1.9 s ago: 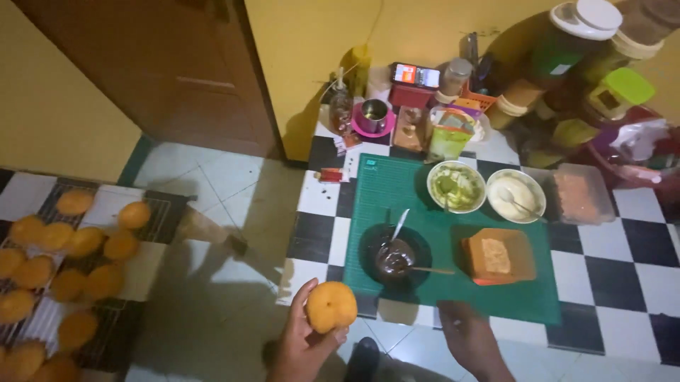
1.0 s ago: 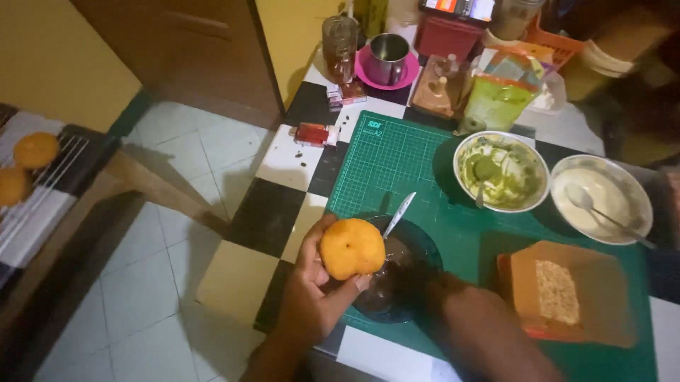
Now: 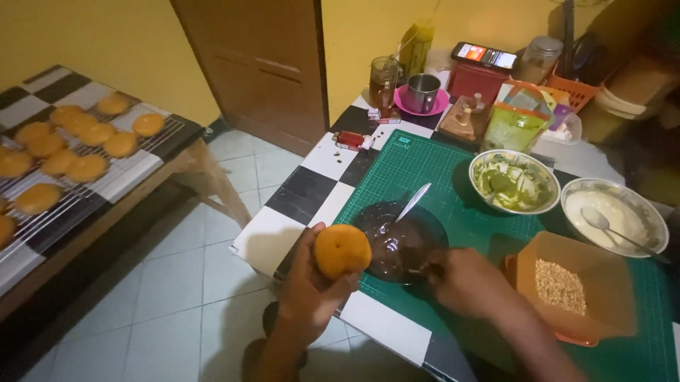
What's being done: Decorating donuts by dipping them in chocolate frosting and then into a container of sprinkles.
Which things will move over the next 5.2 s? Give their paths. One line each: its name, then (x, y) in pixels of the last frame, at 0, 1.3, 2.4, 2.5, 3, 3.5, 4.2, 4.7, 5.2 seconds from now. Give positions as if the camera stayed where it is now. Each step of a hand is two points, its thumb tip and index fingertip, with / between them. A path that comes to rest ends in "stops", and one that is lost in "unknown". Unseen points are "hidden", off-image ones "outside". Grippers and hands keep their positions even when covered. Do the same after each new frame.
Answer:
round golden donut: (342, 251) (392, 266) (397, 276) (396, 276) (386, 274) (386, 278) (392, 281) (386, 281) (384, 280)
metal spreading spoon: (427, 267) (432, 255) (432, 285) (433, 280) (438, 277) (424, 299) (426, 299) (427, 295) (420, 298)
left hand: (362, 271)/(322, 226) (408, 296)/(381, 239) (408, 303)/(384, 247) (408, 304)/(386, 246) (401, 301)/(370, 252) (398, 309)/(369, 247) (397, 314)/(378, 254) (404, 320)/(372, 263) (413, 326)/(368, 252)
right hand: (430, 273)/(413, 270) (467, 277)/(454, 266) (460, 313)/(445, 297) (464, 303)/(446, 289) (472, 301)/(459, 290) (465, 323)/(444, 308) (463, 324)/(440, 308) (469, 320)/(450, 306) (459, 320)/(438, 304)

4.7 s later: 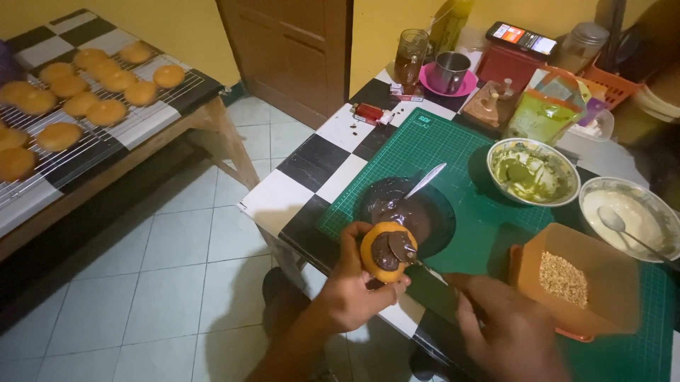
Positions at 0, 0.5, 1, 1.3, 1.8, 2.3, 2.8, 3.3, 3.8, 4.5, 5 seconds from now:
round golden donut: (388, 251) (386, 250) (381, 252) (384, 251) (382, 255) (380, 255) (383, 251) (384, 258) (379, 253) (375, 247) (375, 246)
metal spreading spoon: (427, 270) (420, 271) (417, 270) (420, 272) (419, 273) (421, 272) (418, 276) (423, 273) (419, 274) (413, 277) (416, 269)
left hand: (400, 290)/(376, 233) (408, 298)/(373, 221) (406, 294)/(371, 216) (403, 297)/(378, 220) (402, 297)/(387, 230) (402, 298)/(381, 230) (404, 293)/(375, 221) (405, 299)/(381, 228) (405, 289)/(368, 222) (399, 284)/(352, 227) (398, 285)/(360, 220)
right hand: (466, 299)/(448, 283) (455, 297)/(436, 279) (449, 297)/(432, 278) (453, 304)/(437, 284) (457, 306)/(458, 310) (459, 302)/(441, 288) (451, 302)/(434, 285) (458, 307)/(443, 290) (454, 303)/(434, 283) (443, 307)/(427, 286) (454, 306)/(436, 282)

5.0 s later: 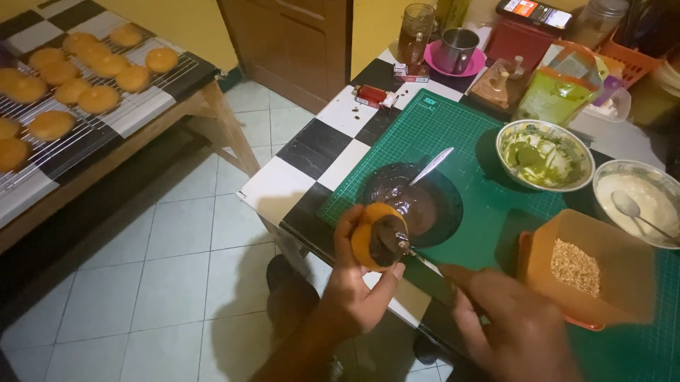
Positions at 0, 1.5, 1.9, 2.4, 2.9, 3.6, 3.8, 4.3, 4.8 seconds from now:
round golden donut: (379, 237) (387, 247) (384, 245) (386, 245) stops
metal spreading spoon: (422, 259) (432, 268) (429, 265) (428, 265) (430, 265) (429, 272) (435, 268) (436, 272) (441, 268)
left hand: (404, 276)/(364, 209) (404, 288)/(375, 214) (405, 285)/(367, 221) (410, 290)/(376, 220) (414, 283)/(373, 220) (407, 279)/(378, 218) (411, 285)/(377, 227) stops
right hand: (462, 297)/(443, 272) (472, 302)/(451, 282) (465, 299)/(446, 274) (460, 298)/(445, 277) (464, 297)/(448, 279) (458, 306)/(448, 287) (471, 299)/(451, 282) (468, 309)/(456, 289) (482, 302)/(462, 284)

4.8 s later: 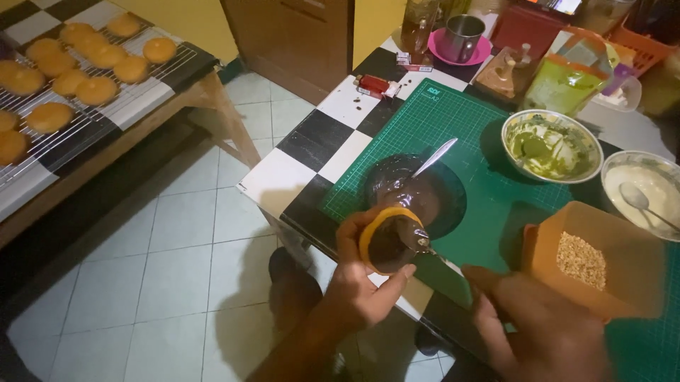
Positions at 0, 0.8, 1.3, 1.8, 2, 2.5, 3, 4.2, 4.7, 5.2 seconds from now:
round golden donut: (390, 241) (391, 239) (389, 237) (386, 231) (383, 231) (434, 249) (530, 333) (578, 249) (564, 254) (577, 256)
metal spreading spoon: (443, 260) (444, 259) (446, 260) (447, 255) (470, 226) stops
left hand: (412, 279)/(376, 215) (411, 286)/(383, 215) (411, 285)/(382, 214) (409, 271)/(379, 211) (406, 271)/(374, 209) (451, 293)/(427, 214) (505, 300)/(519, 291) (383, 236)/(384, 235) (369, 229)/(374, 227) (371, 229)/(369, 226)
right hand: (485, 295)/(464, 277) (483, 293)/(470, 283) (485, 301)/(472, 283) (488, 292)/(479, 292) (495, 252)/(485, 238) (503, 240)/(501, 218) (578, 341)/(564, 261) (560, 278)/(589, 241) (577, 275)/(562, 258) (653, 239)/(640, 230)

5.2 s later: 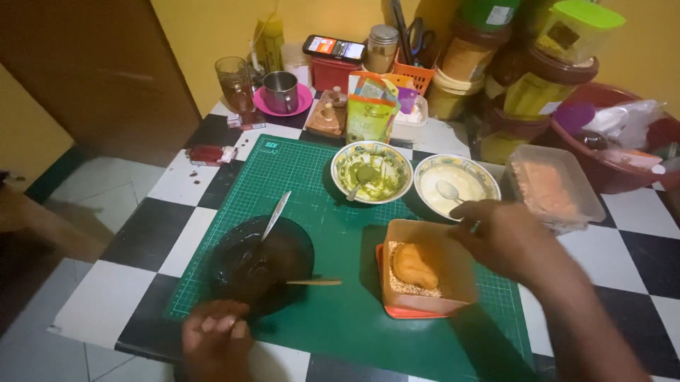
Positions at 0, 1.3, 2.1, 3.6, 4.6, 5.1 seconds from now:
round golden donut: (415, 265) (412, 267) (412, 262) (471, 246) (495, 206) (610, 185)
left hand: (236, 311)/(236, 307) (222, 319)/(234, 317) (233, 321)/(240, 314) (230, 316)/(228, 302) (374, 292)/(383, 270) (593, 195)/(532, 189)
right hand: (454, 234)/(448, 226) (402, 261)/(419, 269) (412, 295)/(419, 277) (505, 254)/(470, 221) (537, 208)/(492, 181) outside/(633, 150)

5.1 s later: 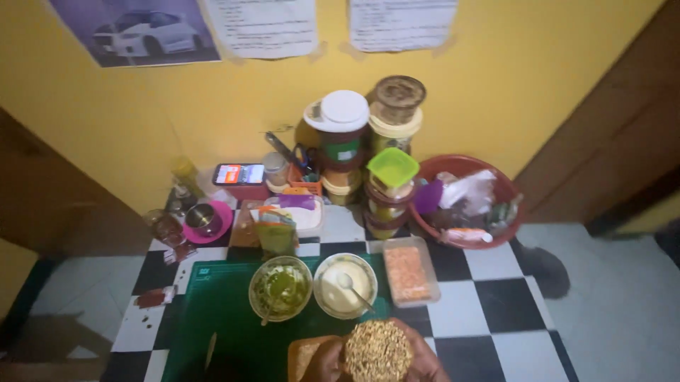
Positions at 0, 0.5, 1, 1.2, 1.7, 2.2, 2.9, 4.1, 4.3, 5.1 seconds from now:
round golden donut: (378, 351) outside outside outside outside hidden hidden hidden hidden hidden
left hand: (373, 355)/(361, 329) (455, 360)/(469, 373) outside outside outside unknown
right hand: (403, 377)/(390, 324) outside outside outside unknown

